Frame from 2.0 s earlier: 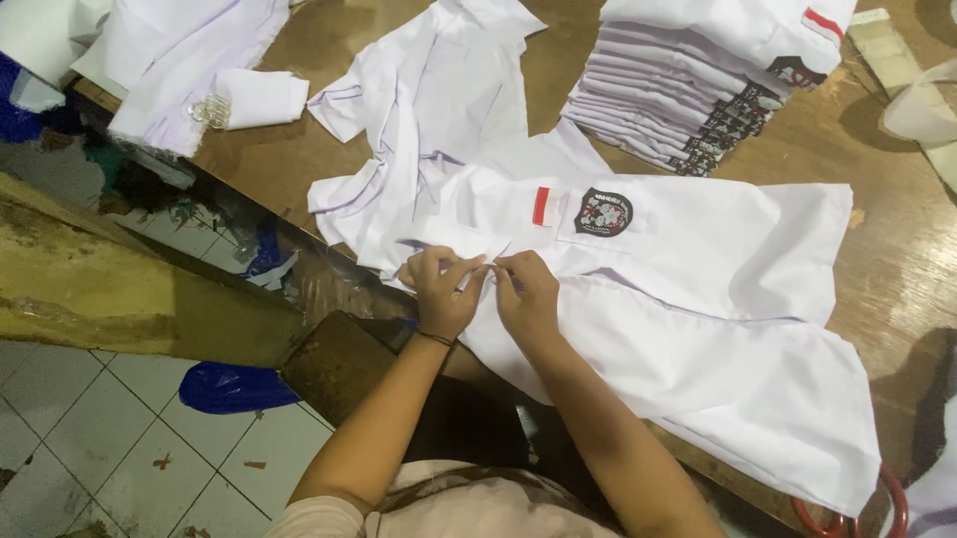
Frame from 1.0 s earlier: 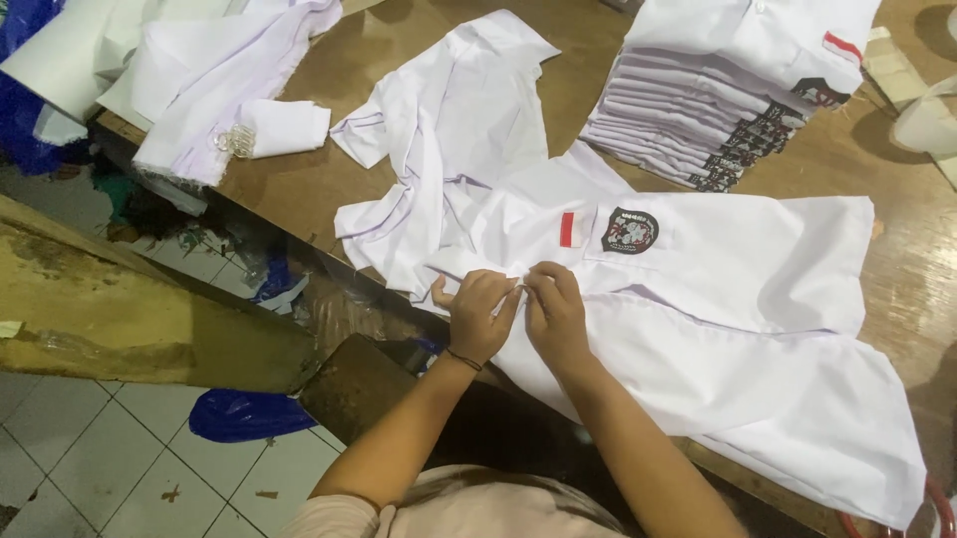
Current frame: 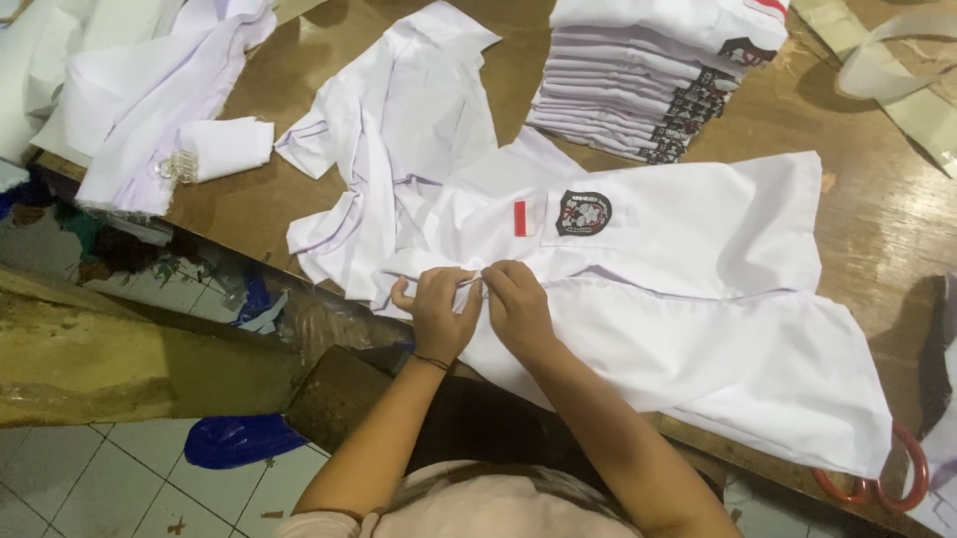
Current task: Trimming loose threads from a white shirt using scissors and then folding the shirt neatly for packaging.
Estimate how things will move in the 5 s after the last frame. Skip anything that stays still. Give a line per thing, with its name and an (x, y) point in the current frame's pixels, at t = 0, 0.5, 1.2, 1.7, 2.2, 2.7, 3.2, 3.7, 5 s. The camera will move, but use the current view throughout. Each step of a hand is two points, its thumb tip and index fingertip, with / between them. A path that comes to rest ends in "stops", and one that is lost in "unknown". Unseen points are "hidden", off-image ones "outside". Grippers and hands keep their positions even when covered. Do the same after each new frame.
white shirt with badge and red flag patch: (610, 281) (615, 281) (612, 280) (611, 280) (609, 283) (607, 283) (608, 283) (597, 288) (597, 296)
left hand: (481, 282)/(472, 279) (481, 280)/(475, 283) (477, 283)/(470, 279) (476, 284)/(472, 279) (480, 286)/(471, 277) (476, 285)/(483, 268) (476, 282)/(478, 270) (459, 278)/(462, 271) (529, 308)/(528, 297)
right hand: (494, 277)/(482, 280) (481, 280)/(484, 278) (493, 281)/(483, 281) (495, 279)/(484, 283) (494, 280)/(484, 288) (488, 282)/(481, 288) (485, 285)/(479, 278) (526, 290)/(530, 279) (571, 268)/(574, 273)

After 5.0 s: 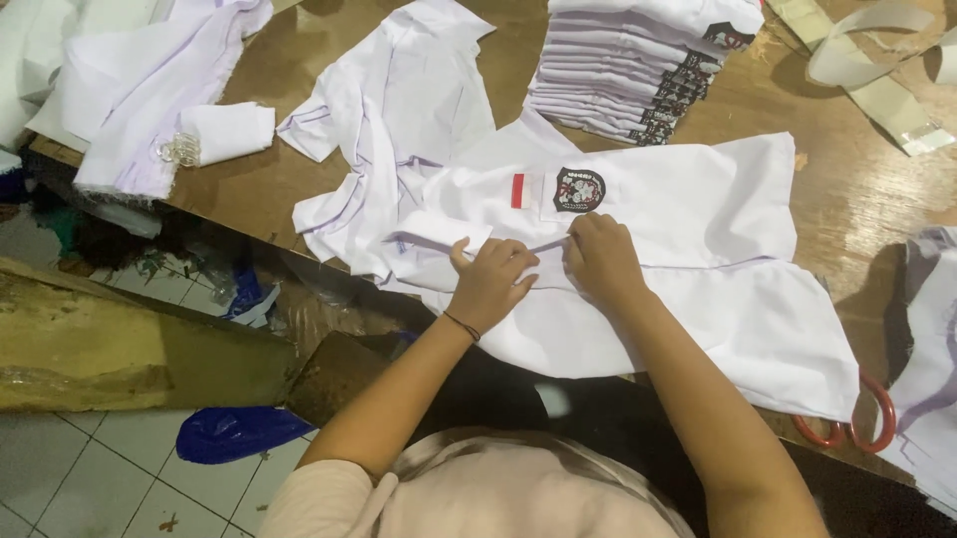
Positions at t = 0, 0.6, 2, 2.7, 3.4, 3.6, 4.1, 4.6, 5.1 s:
right hand: (571, 236)/(572, 242) (542, 248)/(539, 244) (542, 256)/(545, 255) (546, 253)/(543, 256) (541, 263)/(544, 254) (540, 263)/(543, 251) (544, 260)/(543, 256) stops

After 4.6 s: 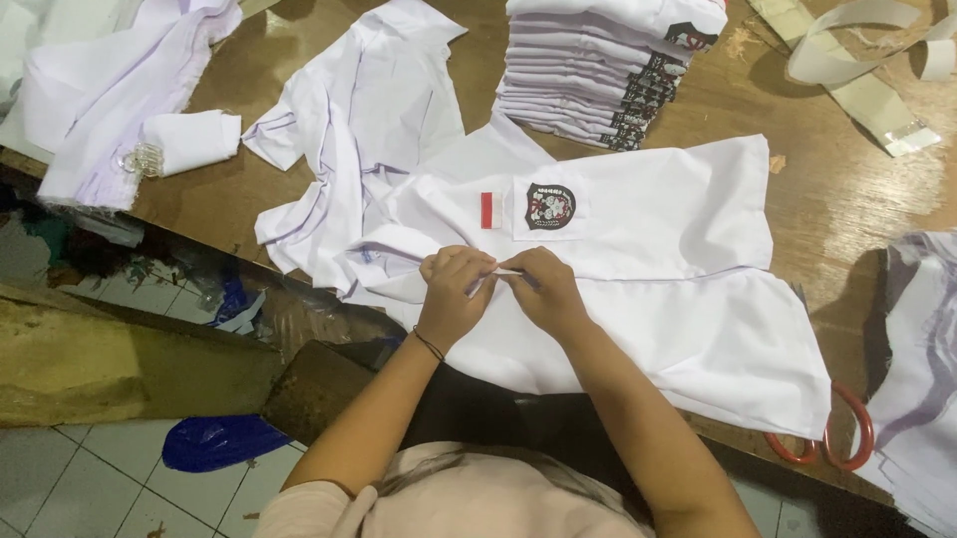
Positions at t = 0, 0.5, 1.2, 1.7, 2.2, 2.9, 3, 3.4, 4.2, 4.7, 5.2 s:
left hand: (495, 273)/(497, 271) (498, 274)/(496, 277) (499, 272)/(497, 270) (497, 272)/(495, 263) (495, 284)/(508, 258) (562, 257)/(562, 254) (561, 257)/(561, 253) (563, 259)/(562, 254) stops
right hand: (507, 274)/(504, 268) (509, 270)/(506, 264) (512, 273)/(521, 250) (608, 274)/(606, 271) (633, 265)/(631, 254) (567, 283)/(566, 273) (568, 279)/(567, 268) (569, 273)/(570, 262) (565, 273)/(572, 268) stops

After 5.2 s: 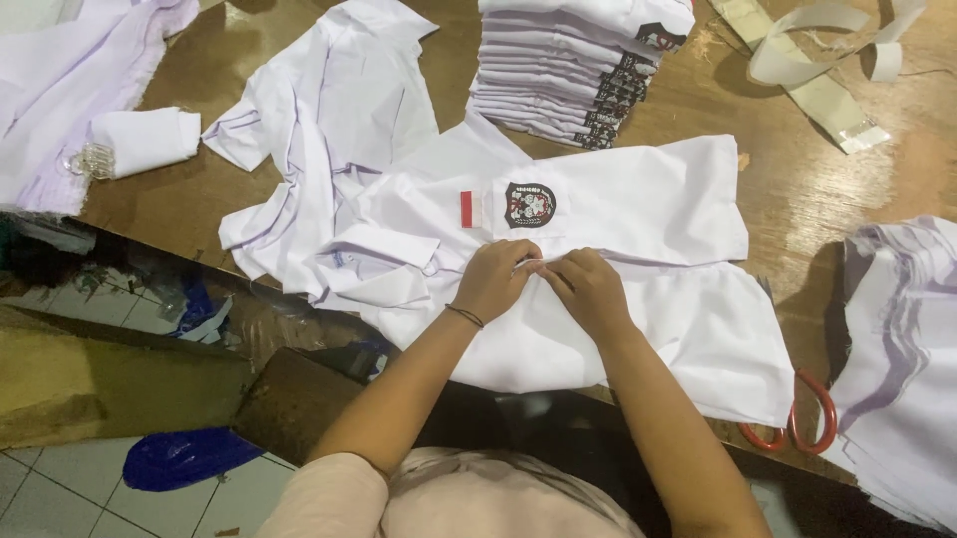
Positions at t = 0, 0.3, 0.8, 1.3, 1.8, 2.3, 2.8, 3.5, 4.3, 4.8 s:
left hand: (543, 262)/(539, 260) (543, 262)/(540, 261) (542, 265)/(540, 267) (539, 265)/(539, 267) (543, 269)/(541, 267) (544, 269)/(541, 262) (547, 269)/(542, 269) (544, 268)/(542, 266) (582, 269)/(584, 262) (604, 262)/(604, 256)
right hand: (541, 272)/(551, 270) (540, 271)/(548, 257) (543, 274)/(552, 274) (549, 270)/(554, 274) (549, 269)/(553, 271) (548, 266)/(551, 270) (547, 266)/(551, 271) (552, 271)/(555, 263) (613, 286)/(613, 280) (613, 282)/(612, 269)

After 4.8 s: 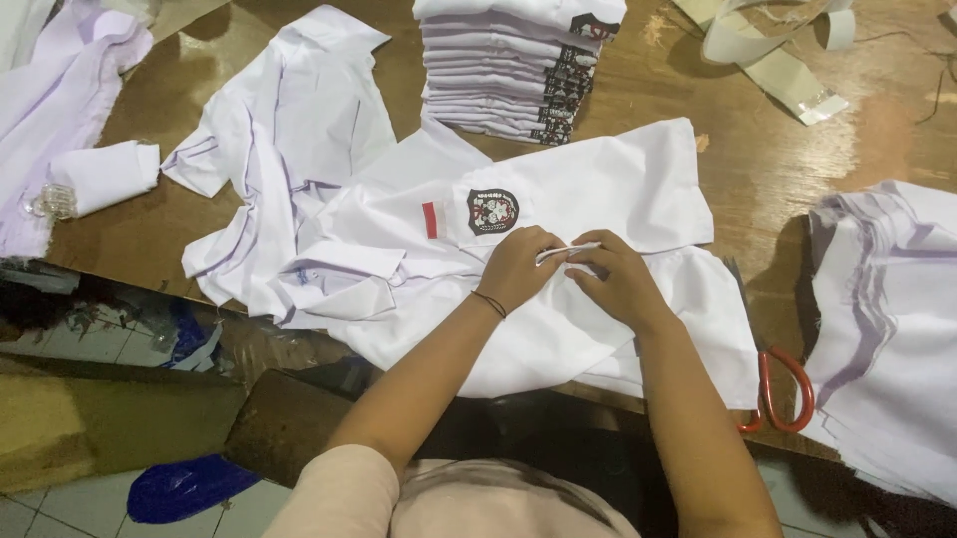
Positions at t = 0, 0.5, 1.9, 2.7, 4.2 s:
right hand: (573, 276)/(571, 262) (565, 276)/(569, 264) (564, 266)/(571, 260) (563, 261)/(570, 258) (564, 255)/(572, 261)

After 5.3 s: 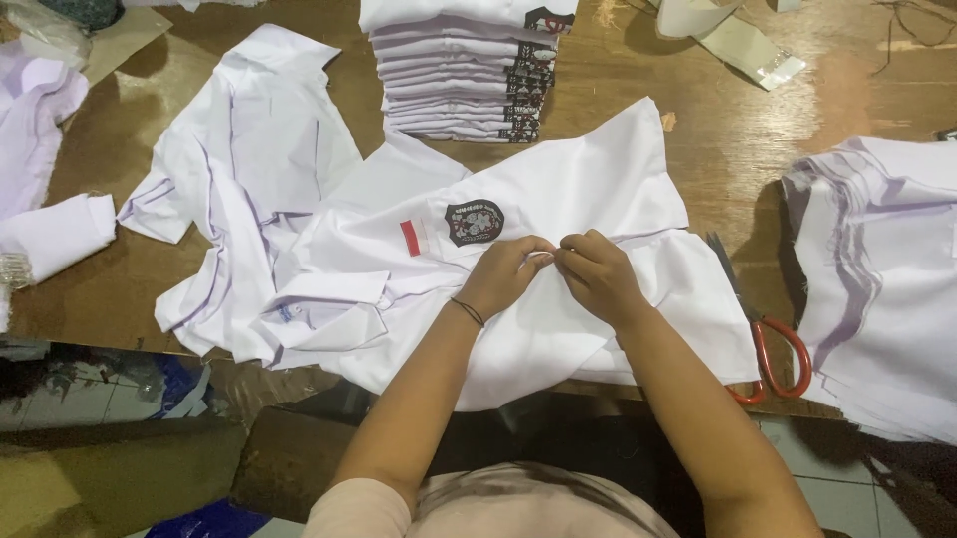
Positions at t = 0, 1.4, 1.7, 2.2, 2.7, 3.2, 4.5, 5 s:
left hand: (552, 253)/(557, 250) (620, 252)/(624, 237) (620, 232)/(618, 232) (623, 240)/(622, 240) (622, 239)/(620, 239) (630, 242)/(628, 238) (627, 252)/(629, 246) (625, 254)/(625, 247)
right hand: (560, 254)/(560, 264) (630, 270)/(629, 256) (635, 259)/(633, 246) (628, 255)/(631, 245) (630, 254)/(631, 246) (629, 254)/(633, 250) (635, 250)/(637, 260) (640, 249)/(641, 264)

